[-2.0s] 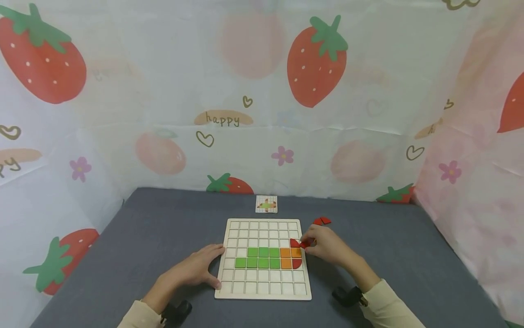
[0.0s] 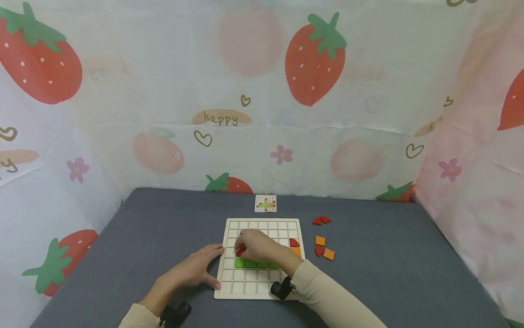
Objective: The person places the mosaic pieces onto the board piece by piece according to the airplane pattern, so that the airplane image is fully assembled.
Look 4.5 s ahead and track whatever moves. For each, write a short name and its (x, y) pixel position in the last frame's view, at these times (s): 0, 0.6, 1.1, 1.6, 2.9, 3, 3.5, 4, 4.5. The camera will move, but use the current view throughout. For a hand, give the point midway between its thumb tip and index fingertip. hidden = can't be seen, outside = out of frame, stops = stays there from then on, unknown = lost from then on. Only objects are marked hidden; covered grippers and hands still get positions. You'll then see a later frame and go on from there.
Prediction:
right hand: (238, 247) (246, 241) (275, 228) (296, 233) (309, 246) stops

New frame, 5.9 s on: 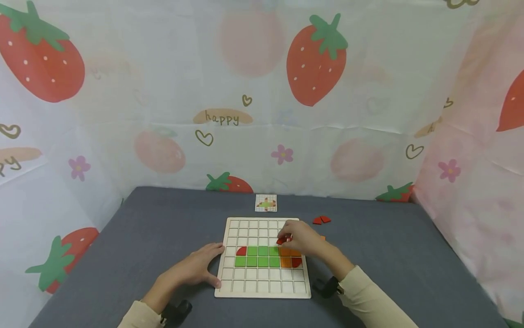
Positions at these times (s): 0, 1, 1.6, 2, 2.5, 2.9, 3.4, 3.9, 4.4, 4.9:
red quarter-circle tile: (281, 241) (235, 256) (228, 261) stops
right hand: (275, 239) (233, 252) (228, 256) (228, 257) (227, 257) (235, 252) (270, 245) (302, 240) (316, 248) (317, 250)

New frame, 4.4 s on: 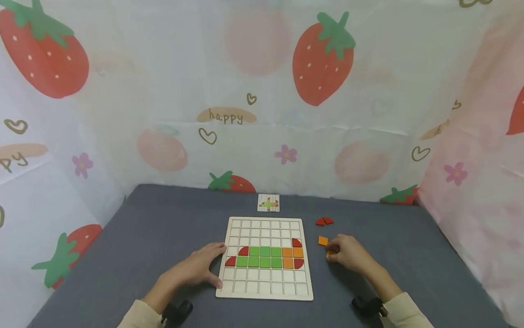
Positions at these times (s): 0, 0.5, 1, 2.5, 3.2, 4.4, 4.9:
orange square tile: (329, 252) (329, 254) (330, 253) (297, 242) (282, 240) (264, 240) (264, 241)
right hand: (319, 249) (320, 251) (320, 251) (290, 237) (275, 235) (258, 236) (259, 236)

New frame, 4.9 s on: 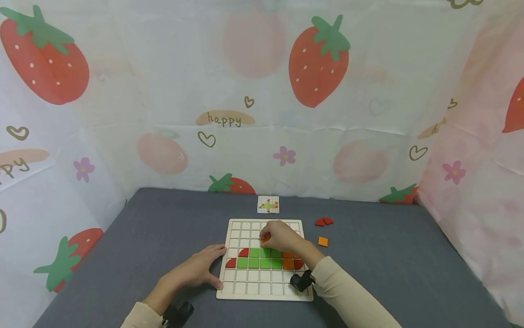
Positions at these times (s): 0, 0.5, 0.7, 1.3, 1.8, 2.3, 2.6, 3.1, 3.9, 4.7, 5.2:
red quarter-circle tile: (327, 220) (327, 220) (327, 220) (327, 220) (327, 220) (327, 220) (326, 219) (326, 218) (326, 219) (324, 217) (313, 214)
right hand: (259, 238) (268, 228) (279, 223) (307, 211) (317, 213) (318, 217) (318, 217) (318, 218) (318, 218) (316, 214) (305, 212)

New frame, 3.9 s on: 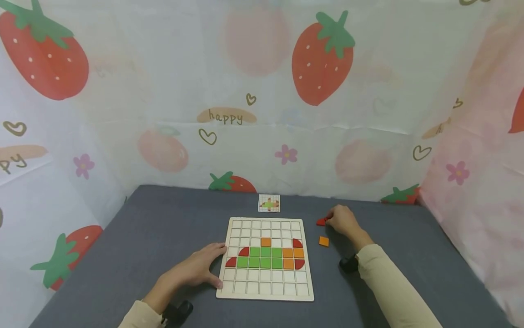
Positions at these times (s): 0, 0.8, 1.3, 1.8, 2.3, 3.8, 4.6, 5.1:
red quarter-circle tile: (327, 219) (325, 217) (315, 214) (298, 214) (285, 217) (264, 233) stops
right hand: (319, 217) (318, 214) (307, 211) (291, 213) (279, 216) (261, 230) (267, 220) (287, 217)

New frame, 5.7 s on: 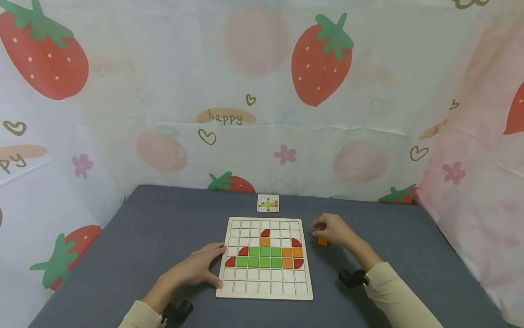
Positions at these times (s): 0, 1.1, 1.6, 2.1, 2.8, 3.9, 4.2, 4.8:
orange square tile: (323, 241) (321, 240) (321, 240) (321, 240) (318, 242) (298, 257) (286, 260) (268, 268)
right hand: (306, 226) (313, 236) (313, 237) (313, 236) (311, 238) (290, 251) (279, 253) (262, 263)

